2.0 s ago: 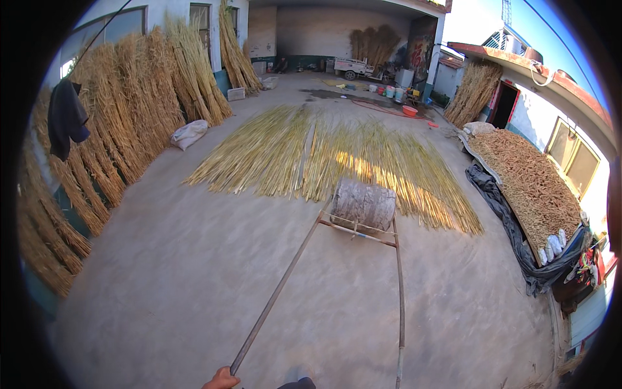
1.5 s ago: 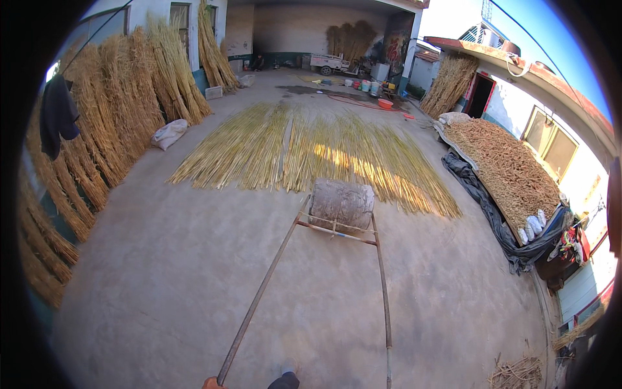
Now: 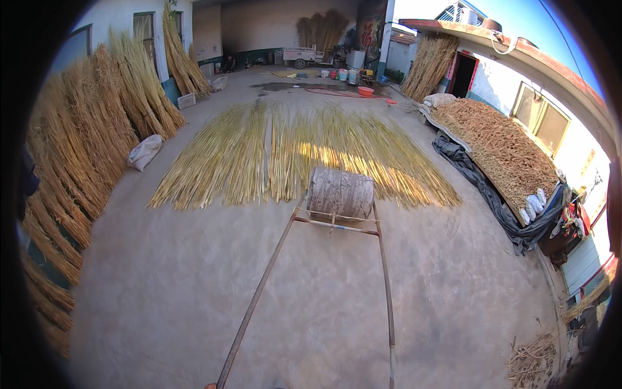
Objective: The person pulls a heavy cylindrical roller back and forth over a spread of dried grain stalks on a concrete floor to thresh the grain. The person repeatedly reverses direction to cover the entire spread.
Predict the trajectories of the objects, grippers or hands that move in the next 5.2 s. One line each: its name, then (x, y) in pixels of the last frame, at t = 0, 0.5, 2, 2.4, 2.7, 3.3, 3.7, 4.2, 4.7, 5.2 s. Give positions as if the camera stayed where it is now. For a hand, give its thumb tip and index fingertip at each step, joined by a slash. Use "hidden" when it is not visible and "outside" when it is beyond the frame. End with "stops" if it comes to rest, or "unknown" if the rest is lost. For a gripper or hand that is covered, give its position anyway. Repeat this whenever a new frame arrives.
stone roller with long handles: (340, 195) (337, 171) (354, 123) (362, 119) (362, 116) (357, 107) (356, 103) (355, 99) (353, 99) (357, 93)
left hand: outside/(218, 384) (230, 351)/(226, 347) (305, 236)/(301, 238) (321, 223)/(316, 226) (329, 210)/(326, 213) (333, 185)/(330, 188) (330, 175)/(327, 178) (331, 166)/(328, 169) (333, 163)/(330, 166) (336, 149)/(332, 151)
right hand: outside (389, 370)/(392, 375) (420, 256)/(423, 262) (426, 236)/(428, 243) (427, 219)/(429, 227) (425, 202)/(427, 209) (418, 187)/(421, 195) (414, 175)/(417, 183) (414, 174)/(416, 179) (408, 153)/(410, 161)

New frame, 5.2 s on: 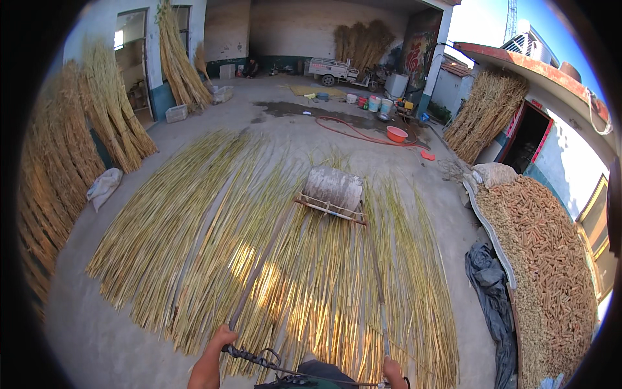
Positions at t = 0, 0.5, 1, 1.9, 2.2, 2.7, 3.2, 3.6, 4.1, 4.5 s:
stone roller with long handles: (332, 193) (339, 188) (337, 203) (308, 240) (307, 249) (322, 272) (325, 288) (310, 307) (294, 346) outside
left hand: (234, 336)/(228, 337) (239, 322)/(230, 322) (242, 344)/(235, 346) (219, 374)/(214, 372) (220, 387)/(215, 385) outside outside outside outside outside
right hand: (386, 356)/(385, 365) (390, 348)/(390, 355) (405, 358)/(410, 359) outside outside outside outside outside outside outside

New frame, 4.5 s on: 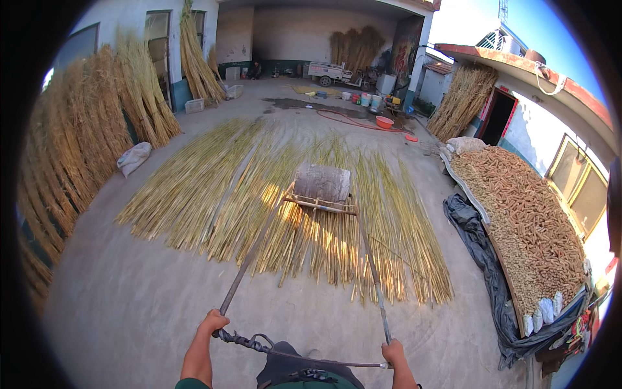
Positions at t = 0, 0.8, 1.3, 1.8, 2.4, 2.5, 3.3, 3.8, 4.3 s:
stone roller with long handles: (322, 188) (306, 227) (293, 267) (273, 313) (261, 353) (257, 360) outside outside outside
left hand: (227, 323)/(220, 324) (213, 373)/(207, 372) outside outside outside outside unknown
right hand: (383, 345)/(390, 346) outside outside outside outside outside unknown

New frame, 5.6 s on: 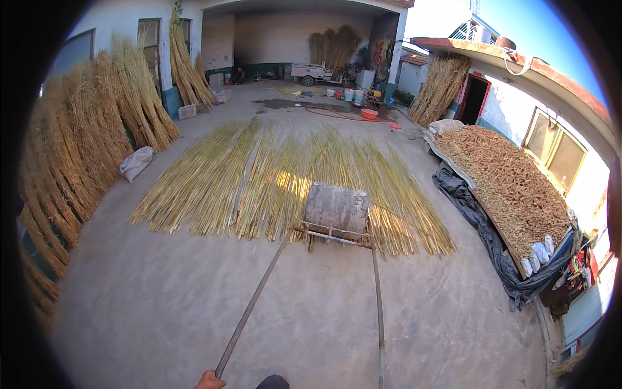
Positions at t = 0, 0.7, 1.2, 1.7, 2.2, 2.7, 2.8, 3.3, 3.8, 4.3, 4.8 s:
stone roller with long handles: (336, 211) (342, 170) (352, 154) (351, 143) (351, 135) (355, 127) (357, 124) (354, 119) (349, 113) stops
left hand: (221, 384)/(219, 381) (259, 316)/(254, 319) (287, 281)/(280, 284) (298, 250)/(293, 253) (310, 228)/(306, 230) (322, 206)/(317, 209) (325, 200)/(319, 203) (321, 187)/(317, 189) (321, 175)/(317, 177) (320, 167)/(316, 170) (323, 161)/(320, 163)
right hand: outside (398, 339)/(399, 344) (410, 292)/(412, 294) (413, 264)/(415, 267) (413, 242)/(414, 245) (413, 211)/(415, 218) (412, 201)/(414, 209) (405, 186)/(407, 193) (399, 171)/(402, 179) (394, 168)/(397, 175) (394, 167)/(396, 174)

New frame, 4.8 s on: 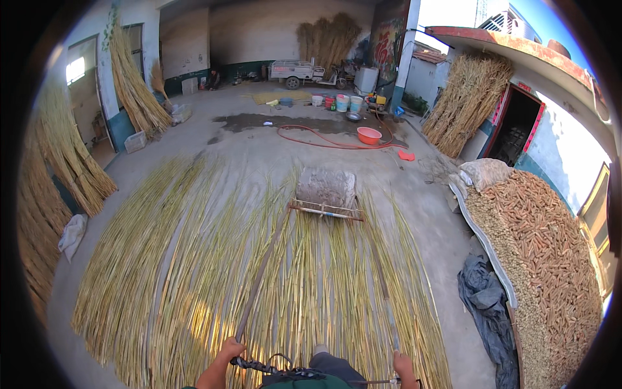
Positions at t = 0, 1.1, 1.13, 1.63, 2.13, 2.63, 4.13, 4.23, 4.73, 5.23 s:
stone roller with long handles: (326, 192) (345, 169) (345, 169) (344, 177) (336, 195) (323, 222) (318, 371) (319, 385) outside outside
left hand: (244, 347)/(239, 350) (261, 291)/(254, 294) (261, 292)/(254, 294) (254, 309)/(246, 311) (243, 335)/(235, 334) (241, 361)/(235, 360) outside outside outside unknown
right hand: (396, 352)/(397, 359) (405, 304)/(407, 312) (404, 305)/(406, 312) (405, 319)/(409, 323) (404, 346)/(408, 347) (403, 374)/(410, 372) outside outside outside unknown

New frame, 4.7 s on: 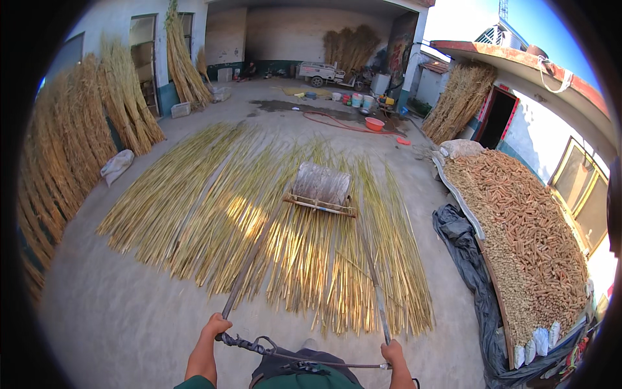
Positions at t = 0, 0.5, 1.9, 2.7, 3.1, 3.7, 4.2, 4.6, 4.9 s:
stone roller with long handles: (321, 188) (306, 223) (279, 335) (253, 388) outside outside outside outside (242, 373)
left hand: (229, 324)/(223, 326) (218, 374)/(212, 375) outside unknown
right hand: (384, 344)/(390, 346) outside outside outside unknown

